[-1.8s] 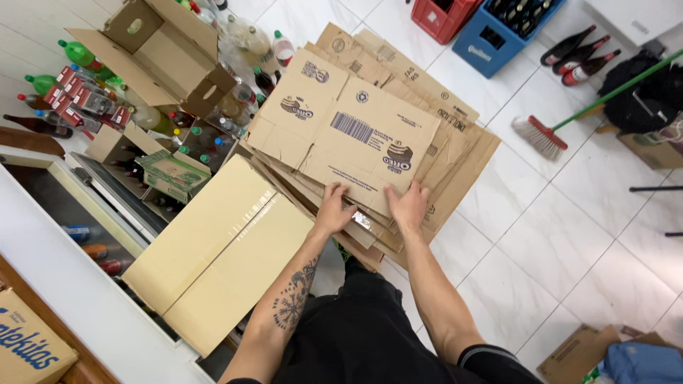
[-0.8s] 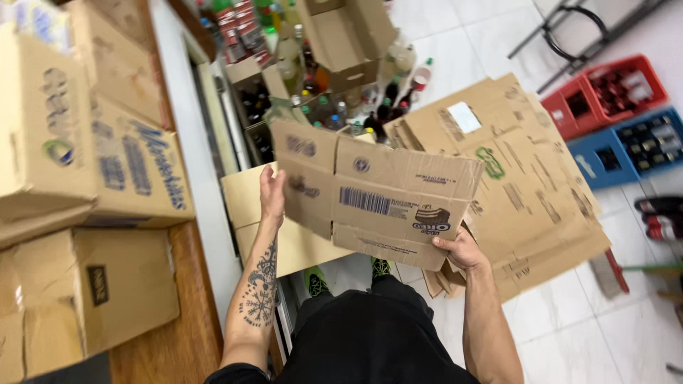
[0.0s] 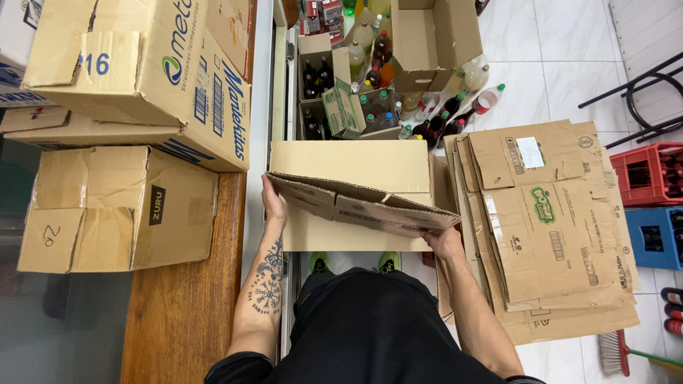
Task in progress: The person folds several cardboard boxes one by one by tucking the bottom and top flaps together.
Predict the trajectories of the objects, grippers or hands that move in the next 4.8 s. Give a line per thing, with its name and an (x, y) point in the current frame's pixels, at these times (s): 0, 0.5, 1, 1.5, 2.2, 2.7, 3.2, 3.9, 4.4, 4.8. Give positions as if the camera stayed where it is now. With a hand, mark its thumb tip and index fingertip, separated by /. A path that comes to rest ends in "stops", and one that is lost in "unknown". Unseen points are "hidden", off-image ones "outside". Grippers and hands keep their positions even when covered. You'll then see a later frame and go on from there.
Oreo cardboard box: (361, 206) (366, 192) (363, 191) (362, 195) (369, 198) (368, 204) (361, 210) (357, 209) (354, 209) (362, 174)
left hand: (261, 177)/(268, 173) (308, 164)/(303, 154) (302, 180)/(321, 161) (304, 182)/(320, 166) (354, 185)/(347, 171) (344, 199)/(339, 197) (339, 214)/(362, 205) (351, 217)/(368, 210) (326, 210)/(311, 215) (292, 186)/(306, 186)
right hand: (419, 234)/(425, 233) (409, 229)/(423, 205) (406, 229)/(406, 225) (387, 199)/(396, 201) (388, 192)/(411, 170) (419, 176)/(423, 157) (402, 184)/(410, 175) (388, 209)/(397, 192) (384, 211)/(400, 196) (429, 183)/(424, 179)

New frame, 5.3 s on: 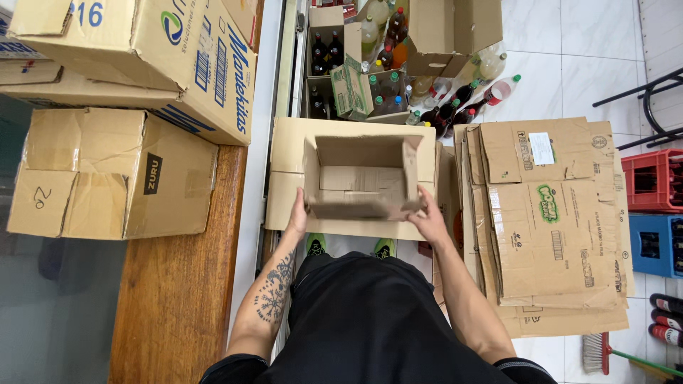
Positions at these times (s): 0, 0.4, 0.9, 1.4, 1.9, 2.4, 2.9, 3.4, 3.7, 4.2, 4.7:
Oreo cardboard box: (361, 178) (363, 188) (366, 185) (365, 177) (364, 190) (372, 190) (363, 188) (365, 191) (369, 165) (318, 201) (199, 272)
left hand: (299, 185)/(306, 186) (313, 188)/(306, 178) (329, 193)/(314, 163) (350, 203)/(343, 187) (342, 147)/(313, 153) (340, 177)/(324, 154) (338, 184)/(340, 168) (324, 196)/(311, 189) (314, 186)/(299, 167) (275, 309)/(238, 266) (132, 359)/(114, 352)
right hand: (404, 221)/(416, 183) (397, 220)/(405, 201) (392, 187)/(407, 157) (387, 178)/(400, 154) (398, 186)/(400, 189) (426, 179)/(422, 189) (395, 187)/(396, 181) (409, 189)/(408, 201) (435, 154)/(420, 152) (360, 177)/(347, 166) (259, 268)/(255, 246)

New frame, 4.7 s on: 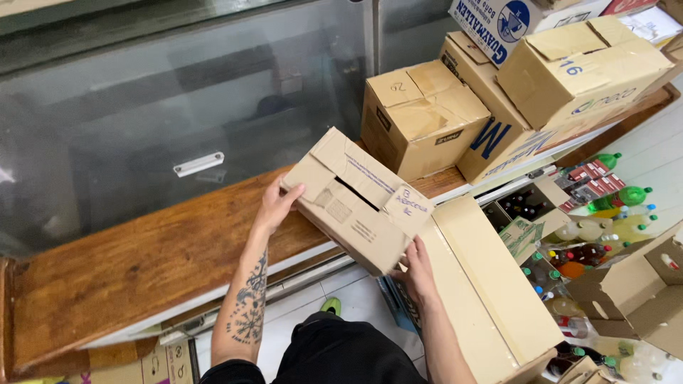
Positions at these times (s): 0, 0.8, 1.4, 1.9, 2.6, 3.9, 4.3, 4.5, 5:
Oreo cardboard box: (359, 199) (356, 167) stops
cardboard box with green logo: (598, 378) (598, 378) (598, 378) (598, 378) outside (564, 269) (593, 291) (594, 295) (596, 297)
left hand: (305, 186)/(294, 173) (312, 182)/(307, 174) (449, 291)/(434, 304) outside outside (532, 219)/(517, 210) (507, 237)/(543, 224) (501, 244)/(544, 231) (520, 249)/(532, 251)
right hand: (409, 240)/(409, 230) (375, 237)/(394, 231) outside outside outside (501, 353)/(512, 363) (511, 363)/(520, 372) (515, 365)/(525, 371) (510, 381)/(518, 381)

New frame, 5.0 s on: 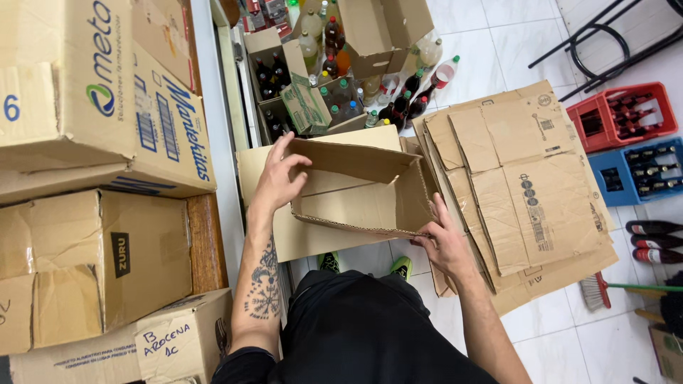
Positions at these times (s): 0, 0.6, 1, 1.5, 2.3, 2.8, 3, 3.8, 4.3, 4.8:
cardboard box with green logo: (363, 189) (355, 189) (359, 192) (367, 191) (373, 200) (367, 200) (365, 199) (361, 197) (359, 199) (361, 177)
left hand: (303, 176)/(308, 165) (304, 164)/(314, 154) (302, 161)/(324, 150) (331, 151)/(330, 152) (334, 173)/(338, 172) (360, 188)/(359, 177) (362, 190)/(356, 172) (371, 192)/(388, 194) (307, 167)/(296, 171) (268, 168)/(281, 166)
right hand: (416, 237)/(417, 232) (399, 238)/(406, 235) (398, 212)/(404, 221) (384, 191)/(415, 173) (418, 193)/(436, 171) (399, 187)/(422, 166) (390, 192)/(416, 166) (387, 193)/(417, 166) (389, 189)/(415, 187) (427, 193)/(431, 172)

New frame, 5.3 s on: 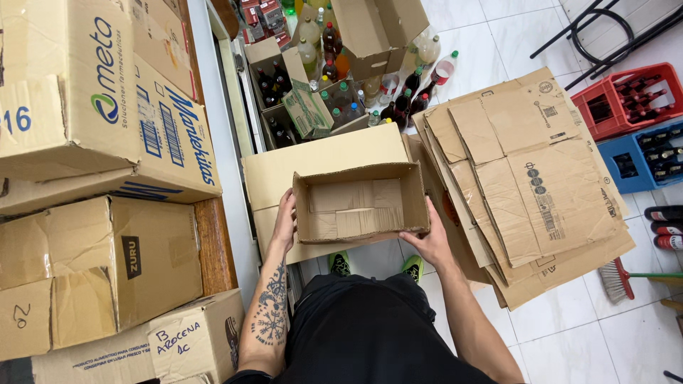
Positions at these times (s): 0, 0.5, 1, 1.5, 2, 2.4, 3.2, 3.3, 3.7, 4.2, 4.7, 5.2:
cardboard box with green logo: (360, 204) (360, 204) (360, 209) (366, 206) (370, 210) (370, 209) (366, 211) (365, 210) (363, 207) (356, 203) (373, 261) outside
left hand: (292, 196)/(290, 189) (305, 190)/(320, 167) (303, 194)/(322, 173) (341, 188)/(334, 183) (340, 180)/(319, 186) (343, 193)/(335, 188) (340, 205)/(346, 197) (339, 202)/(330, 180) (327, 195)/(310, 205) (318, 222)/(292, 215) (367, 380)/(312, 351) outside
right hand: (399, 236)/(428, 195) (404, 241)/(410, 237) (389, 217)/(402, 224) (377, 200)/(408, 184) (400, 189)/(414, 186) (421, 188)/(424, 182) (390, 208)/(404, 204) (388, 208)/(407, 194) (384, 202)/(405, 192) (415, 182)/(409, 180) (398, 196)/(388, 193) (337, 322)/(318, 304)

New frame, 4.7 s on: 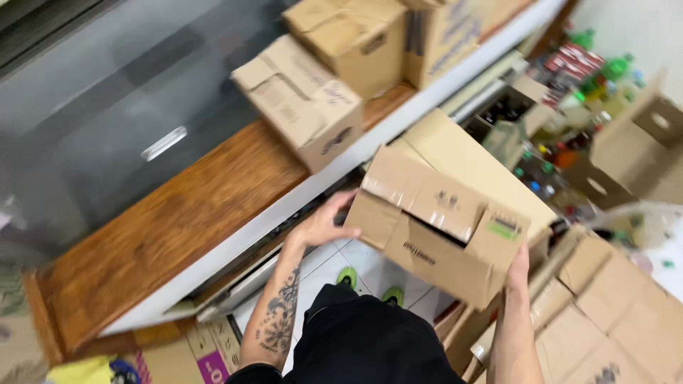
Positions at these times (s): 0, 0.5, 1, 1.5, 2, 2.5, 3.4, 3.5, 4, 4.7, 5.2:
cardboard box with green logo: (435, 226) (311, 216) (261, 148) (261, 148) (261, 148) (261, 148) (261, 148) (261, 148) (261, 148) (261, 148) hidden
cardboard box with round black symbols: (608, 325) (608, 325) (608, 325) (608, 325) (608, 325) (615, 372) (607, 324) (598, 301) (563, 236) (530, 169) (510, 174)
left hand: (362, 236)/(359, 192) (228, 248)/(220, 211) (213, 162)/(208, 156) (199, 188)/(198, 188) (444, 262)/(446, 261) outside/(507, 364) (537, 339)/(526, 312) (560, 330)/(548, 296) (487, 236)/(518, 205) (463, 182)/(485, 172) (526, 148)/(541, 123)
right hand: (508, 220)/(502, 213) (371, 220)/(375, 202) (294, 204)/(308, 188) (363, 246)/(366, 230) outside/(534, 383) outside outside (517, 341)/(583, 361) (460, 231)/(481, 233) (456, 211)/(474, 187) (457, 211)/(463, 191)

